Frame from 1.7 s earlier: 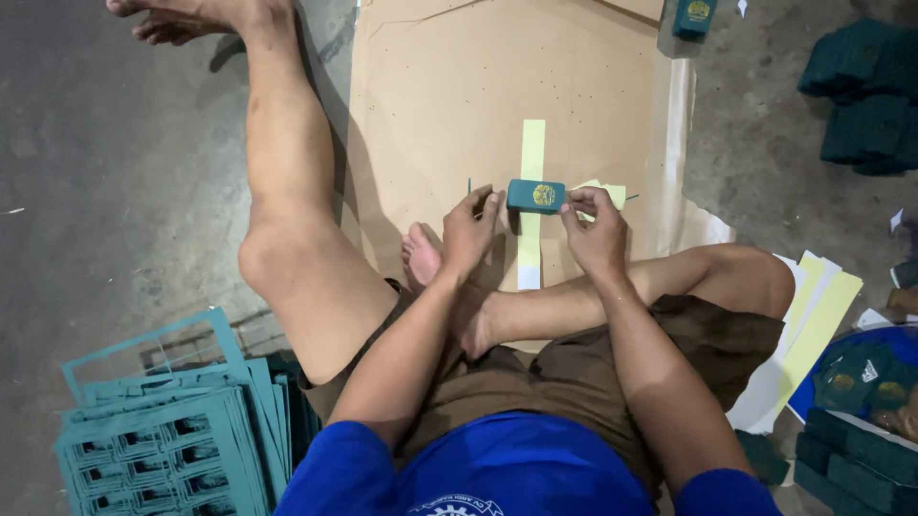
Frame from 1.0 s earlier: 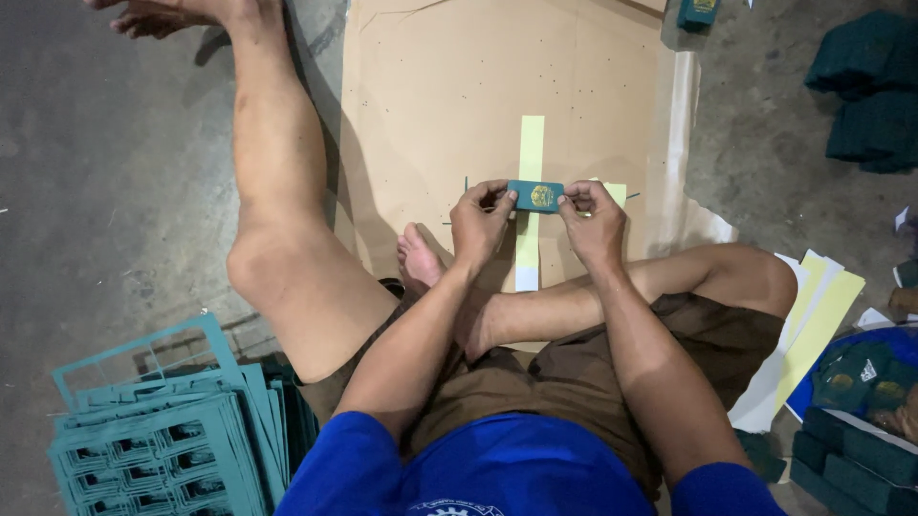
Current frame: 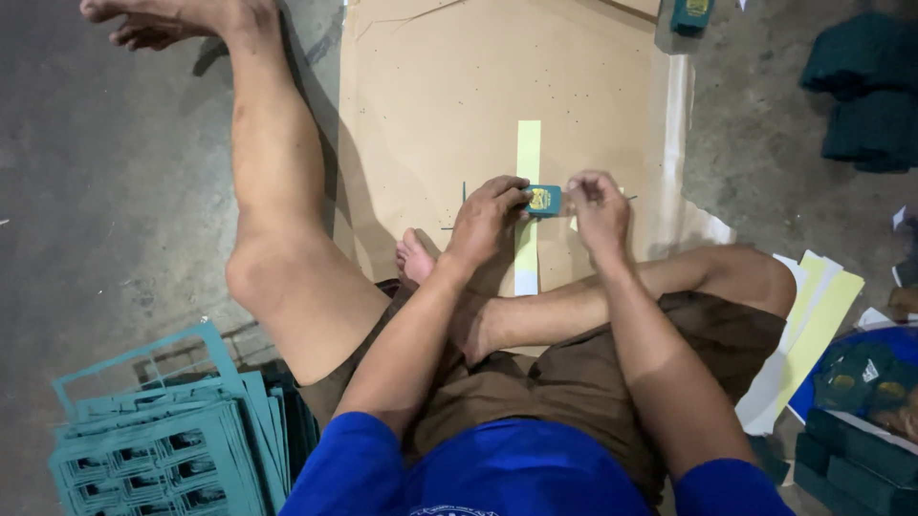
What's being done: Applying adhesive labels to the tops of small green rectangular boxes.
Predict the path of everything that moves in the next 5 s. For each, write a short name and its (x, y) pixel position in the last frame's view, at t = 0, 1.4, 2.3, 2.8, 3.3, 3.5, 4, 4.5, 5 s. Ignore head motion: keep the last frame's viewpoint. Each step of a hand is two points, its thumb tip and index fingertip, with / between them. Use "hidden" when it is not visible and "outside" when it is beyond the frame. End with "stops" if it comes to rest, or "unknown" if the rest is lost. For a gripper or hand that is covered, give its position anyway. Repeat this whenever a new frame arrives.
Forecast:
yellow and white adhesive label strip: (528, 229) (533, 171) (517, 249) (525, 211) (529, 203) (529, 201) (532, 203) (524, 210) (525, 212)
left hand: (524, 213)/(528, 194) (522, 213)/(532, 193) (522, 216)/(523, 198) (512, 216)/(520, 198) (510, 226)/(523, 210) (510, 226)/(523, 210) (525, 223)/(519, 209) (517, 220)/(516, 212) (516, 222)/(514, 213)
right hand: (569, 188)/(571, 184) (548, 128)/(551, 119) (543, 194)/(542, 190) (541, 219)/(533, 217) (535, 225)/(537, 225) (535, 217)/(537, 217) (537, 217)/(538, 217) (546, 248)/(545, 237) (534, 259)/(530, 241)

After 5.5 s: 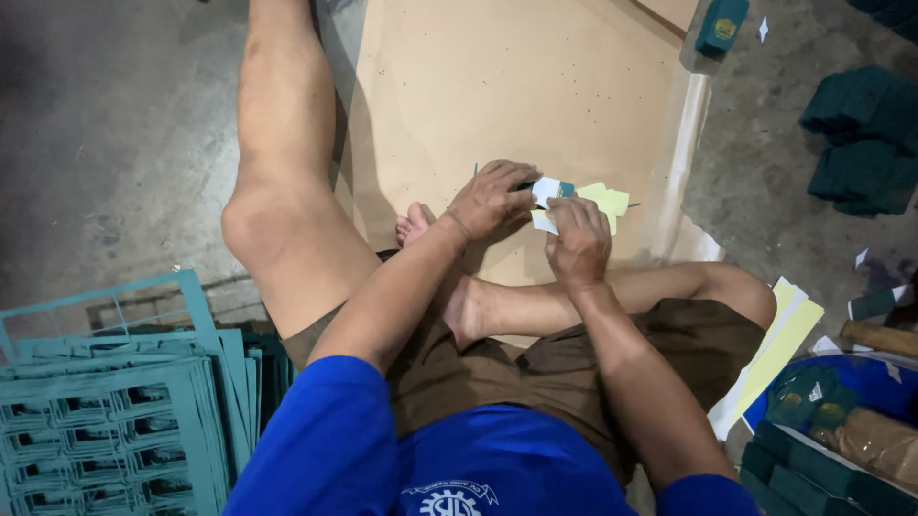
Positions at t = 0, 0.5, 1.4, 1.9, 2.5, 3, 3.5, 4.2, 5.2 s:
stack of green cards with gold emblem: (554, 191) (555, 191) (546, 189) (545, 185) (539, 189) (547, 191) (574, 185) (573, 187) (565, 195)
yellow and white adhesive label strip: (545, 198) (545, 201) (546, 187) (554, 178) (552, 177) (554, 180) (563, 178) (562, 192) (555, 198)
left hand: (529, 216)/(528, 202) (530, 211)/(530, 198) (537, 206)/(535, 194) (540, 198)/(530, 194) (545, 197)/(530, 178) (550, 182)/(536, 179) (549, 175)/(557, 147) (559, 200)/(563, 176) (537, 190)/(549, 177)
right hand: (553, 225)/(551, 209) (555, 213)/(552, 202) (549, 205)/(551, 194) (553, 191)/(558, 184) (552, 189)/(561, 186) (558, 173)/(584, 176) (567, 165)/(594, 168) (572, 173)/(598, 173) (567, 182)/(573, 178)

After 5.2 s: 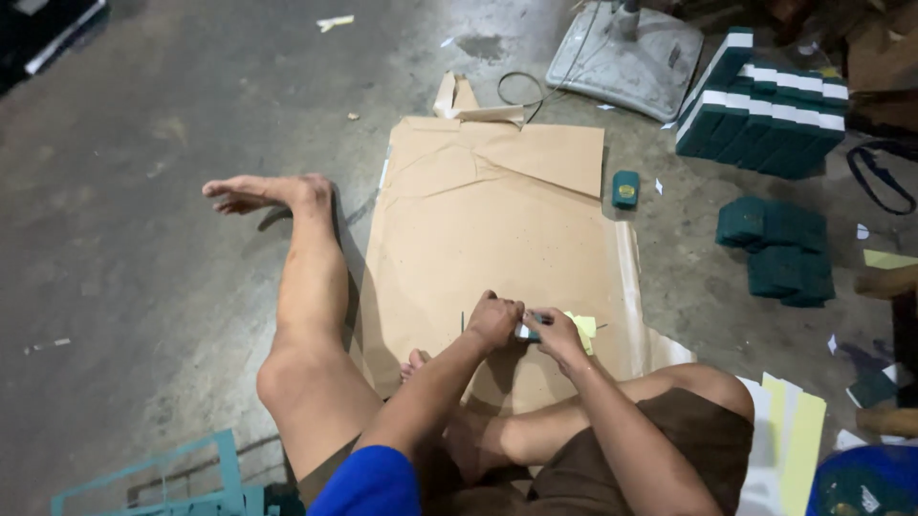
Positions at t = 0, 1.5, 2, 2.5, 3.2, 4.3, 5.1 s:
left hand: (508, 329)/(514, 317) (581, 249)/(563, 219) (580, 249)/(563, 219) (582, 242)/(564, 214) (556, 264)/(545, 237) (483, 363)/(480, 339) (485, 378)/(484, 357)

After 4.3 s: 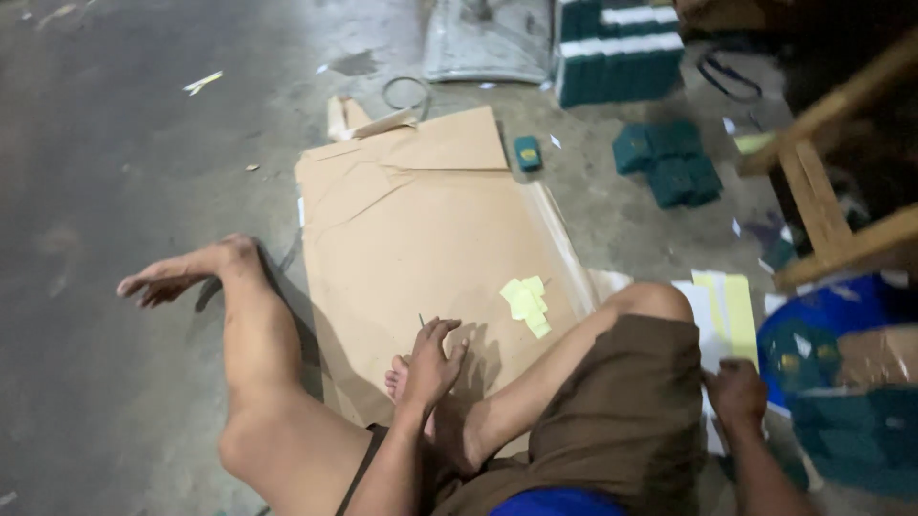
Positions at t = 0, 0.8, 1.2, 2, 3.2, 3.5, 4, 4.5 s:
yellow and white adhesive label strip: hidden (734, 252) (504, 375) (471, 316) hidden hidden hidden hidden
stack of green cards with gold emblem: (633, 148) (633, 148) (633, 148) (633, 148) (610, 162) stops
left hand: (463, 342)/(454, 322) (468, 354)/(462, 337) (464, 331)/(483, 333) (457, 283)/(444, 275) (613, 148)/(599, 143) stops
right hand: (702, 372)/(722, 363) (728, 299)/(731, 306) (486, 341)/(485, 355) (640, 184)/(629, 186) (622, 168)/(619, 167) stops

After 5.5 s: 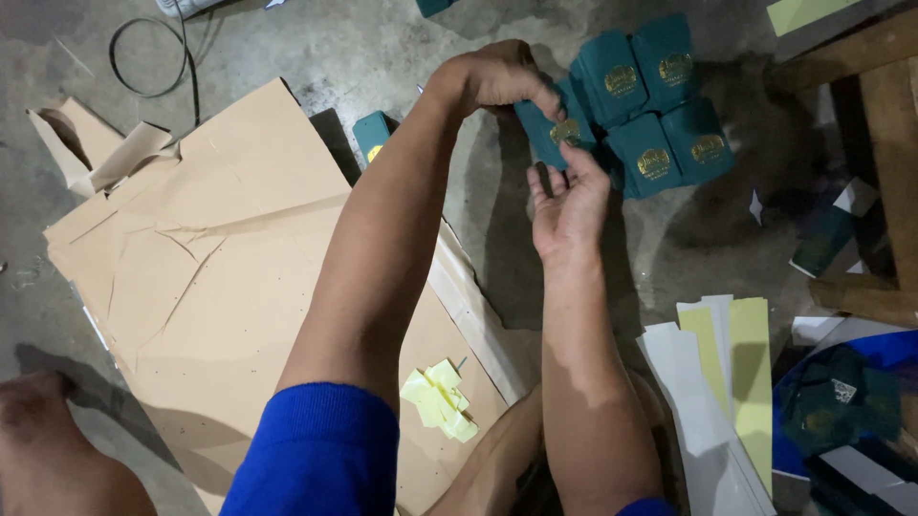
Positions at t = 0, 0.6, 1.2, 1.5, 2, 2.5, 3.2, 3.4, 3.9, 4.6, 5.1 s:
stack of green cards with gold emblem: (556, 125) (549, 134) (447, 225) (381, 387) (394, 423) (410, 411) (394, 392) (394, 385) (392, 386) (404, 376) (392, 390)
single green card with gold emblem: hidden hidden (544, 114) (551, 121) (568, 127) (556, 144) (410, 420) hidden hidden hidden hidden
left hand: (560, 116)/(540, 103) (547, 133)/(530, 116) (428, 231)/(434, 198) (373, 409)/(368, 359) (397, 455)/(368, 410) (409, 451)/(381, 404) (397, 427)/(339, 374) (395, 423)/(352, 375) (400, 426)/(352, 378) (416, 400)/(356, 366) (418, 401)/(372, 372)
right hand: (572, 148)/(568, 135) (549, 165)/(553, 150) (530, 166)/(553, 118) (535, 166)/(554, 144) (562, 146)/(601, 118) (554, 160)/(568, 129) (393, 374)/(369, 379) (402, 374)/(360, 369) (413, 406)/(367, 365) (419, 403)/(368, 367) (411, 419)/(346, 398)

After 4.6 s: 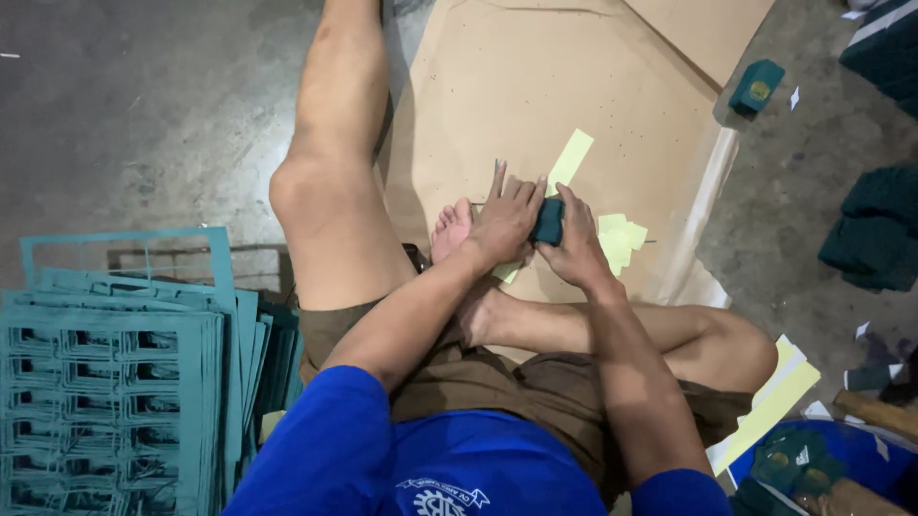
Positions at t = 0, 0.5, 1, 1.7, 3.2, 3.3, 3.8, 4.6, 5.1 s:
stack of green cards with gold emblem: (546, 221) (542, 217) (552, 223) (575, 231) (559, 267) (552, 261) (543, 259) stops
thin green paper scrap: (492, 188) (492, 188) (493, 168) (247, 223) hidden hidden hidden hidden hidden
left hand: (529, 243)/(542, 175) (542, 244)/(551, 191) (487, 202)/(499, 196) (313, 210)/(298, 197) (533, 288)/(562, 238) (530, 284)/(553, 232) (525, 281)/(542, 224) (540, 287)/(547, 230) (544, 286)/(549, 230)
right hand: (541, 246)/(558, 185) (547, 246)/(557, 180) (555, 246)/(559, 187) (569, 250)/(591, 203) (553, 290)/(576, 245) (549, 288)/(572, 238) (544, 285)/(560, 228) (547, 288)/(565, 222) (549, 289)/(570, 227)

